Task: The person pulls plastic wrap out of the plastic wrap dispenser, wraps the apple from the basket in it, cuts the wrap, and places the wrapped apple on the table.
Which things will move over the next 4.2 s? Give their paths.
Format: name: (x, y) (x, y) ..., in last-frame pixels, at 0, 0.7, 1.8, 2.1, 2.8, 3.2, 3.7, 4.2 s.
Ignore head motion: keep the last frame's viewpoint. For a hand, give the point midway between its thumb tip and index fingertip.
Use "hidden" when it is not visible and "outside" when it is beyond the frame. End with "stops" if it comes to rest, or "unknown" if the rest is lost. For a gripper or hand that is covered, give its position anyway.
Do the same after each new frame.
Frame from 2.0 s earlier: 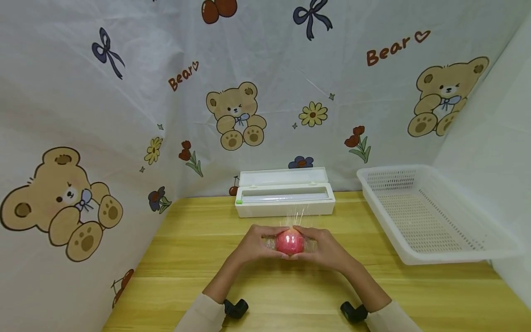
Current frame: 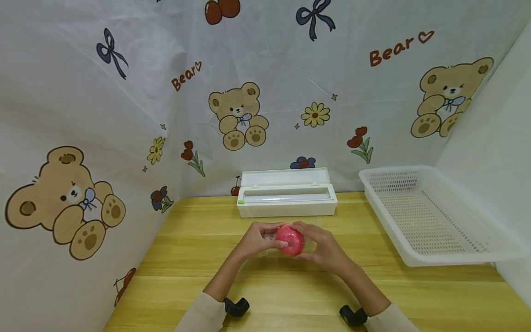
left hand: (291, 235) (292, 238) (296, 247) (295, 246) (294, 245) (293, 243) stops

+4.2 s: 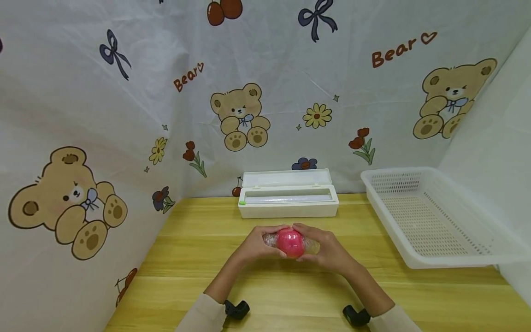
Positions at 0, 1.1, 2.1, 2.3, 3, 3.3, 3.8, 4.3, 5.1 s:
left hand: (292, 241) (292, 239) (294, 243) (294, 244) (294, 242) (295, 241) (294, 235) (291, 230) (291, 229)

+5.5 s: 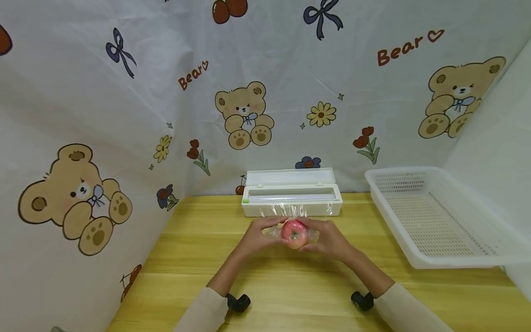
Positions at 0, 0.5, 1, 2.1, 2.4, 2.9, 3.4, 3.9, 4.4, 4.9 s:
left hand: (291, 231) (296, 233) (297, 231) (296, 230) (296, 229) (294, 226) (293, 226) (294, 226) (262, 201) (255, 201)
right hand: (301, 237) (303, 233) (303, 231) (302, 230) stops

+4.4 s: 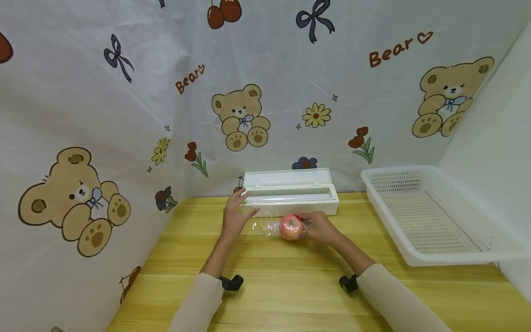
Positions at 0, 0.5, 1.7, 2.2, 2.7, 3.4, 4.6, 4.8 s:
clear plastic wrap sheet: (285, 219) (283, 220) (283, 218) (257, 219) stops
right hand: (298, 227) (297, 226) (298, 225) (297, 211) (270, 202) (249, 201) stops

